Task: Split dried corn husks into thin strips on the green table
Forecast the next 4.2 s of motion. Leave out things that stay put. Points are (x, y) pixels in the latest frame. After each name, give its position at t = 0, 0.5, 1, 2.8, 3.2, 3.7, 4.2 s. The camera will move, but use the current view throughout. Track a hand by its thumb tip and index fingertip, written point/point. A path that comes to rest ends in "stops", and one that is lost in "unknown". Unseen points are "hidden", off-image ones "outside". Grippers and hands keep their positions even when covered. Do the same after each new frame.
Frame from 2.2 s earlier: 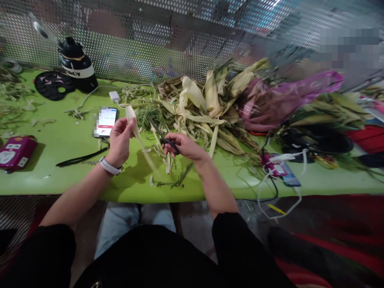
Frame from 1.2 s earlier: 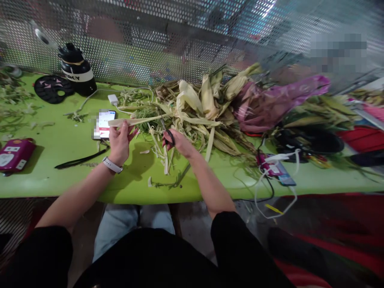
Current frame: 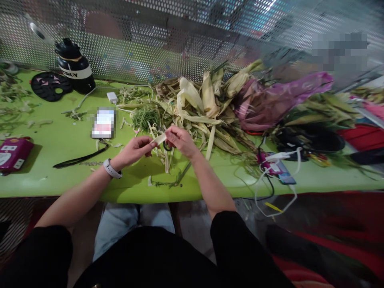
pale corn husk strip: (160, 139) (158, 137) (141, 125) (150, 132) (160, 134) (154, 146) (143, 128)
left hand: (157, 146)/(154, 151) (141, 129)/(140, 128) (150, 134)/(150, 139) (151, 147)/(151, 139) (152, 142)/(151, 141) (157, 149)/(150, 150) (150, 135)/(146, 132)
right hand: (164, 134)/(165, 139) (168, 134)/(170, 135) (153, 139)/(155, 139) (155, 146)/(156, 147) (153, 146)/(155, 146) (157, 151)/(156, 149) (152, 141)/(152, 144)

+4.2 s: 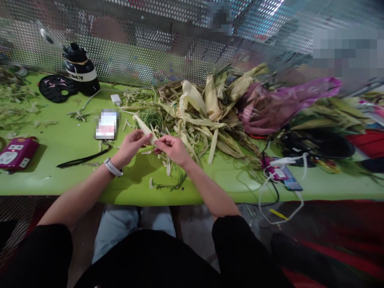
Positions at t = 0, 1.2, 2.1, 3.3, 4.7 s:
left hand: (153, 137)/(149, 134) (153, 139)/(151, 141) (158, 150)/(158, 144) (154, 146)/(152, 146) (158, 150)/(156, 147)
right hand: (154, 143)/(155, 146) (153, 153)/(152, 153) (156, 144)/(159, 136) (156, 151)/(157, 148) (155, 143)/(159, 145)

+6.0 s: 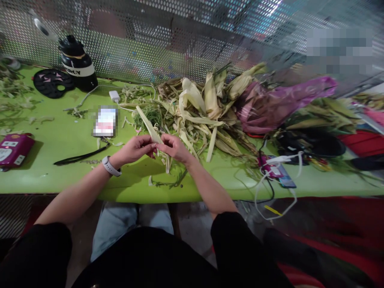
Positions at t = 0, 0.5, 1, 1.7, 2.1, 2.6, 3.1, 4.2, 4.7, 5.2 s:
pale corn husk strip: (149, 126) (155, 122) (154, 120) (151, 125) (153, 128) (150, 119) (151, 116) (150, 124) (149, 121) (152, 121)
left hand: (159, 147)/(156, 150) (156, 144)/(155, 145) (154, 143)/(153, 142) (150, 141)/(151, 141) (152, 140)/(151, 140) (152, 140)/(152, 140) (155, 140)/(156, 140) (149, 139)/(152, 140) (150, 140)/(151, 141) (156, 142)/(155, 143)
right hand: (154, 146)/(162, 148) (157, 142)/(162, 148) (159, 142)/(162, 147) (157, 145)/(154, 142) (159, 143)/(155, 142) (158, 138)/(159, 139) (157, 139)/(158, 137) (158, 144)/(154, 141) (155, 140)/(158, 141) (155, 138)/(158, 139)

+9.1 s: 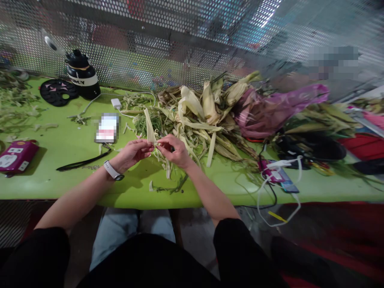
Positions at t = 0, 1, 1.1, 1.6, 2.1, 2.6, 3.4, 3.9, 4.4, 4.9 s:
pale corn husk strip: (149, 128) (149, 130) (149, 129) (151, 129) (152, 132) (151, 133) (154, 133) stops
right hand: (158, 148)/(156, 145) (159, 145)/(159, 139) (159, 145)/(158, 141) (156, 145)/(157, 146) (159, 144)/(159, 138) (157, 148)/(156, 146) (158, 145)/(161, 136) (160, 144)/(161, 136) (158, 147)/(157, 147) (157, 146)/(158, 140)

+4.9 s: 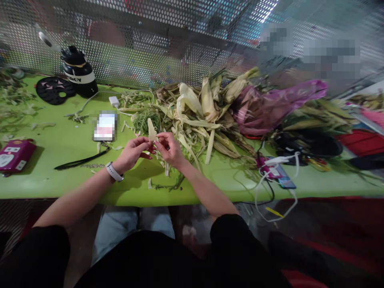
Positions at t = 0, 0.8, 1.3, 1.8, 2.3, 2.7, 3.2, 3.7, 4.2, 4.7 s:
pale corn husk strip: (152, 132) (150, 132) (149, 132) (150, 133) (149, 133) (150, 134) (150, 136) (154, 136) (155, 141) (153, 138)
right hand: (155, 144)/(156, 138) (155, 143)/(157, 140) (157, 143)/(157, 137) (155, 143)/(155, 143) (156, 143)/(155, 139) (155, 144)/(154, 143) (155, 144)/(154, 144) (157, 141)/(158, 140) (159, 140)/(160, 141) (155, 144)/(157, 146)

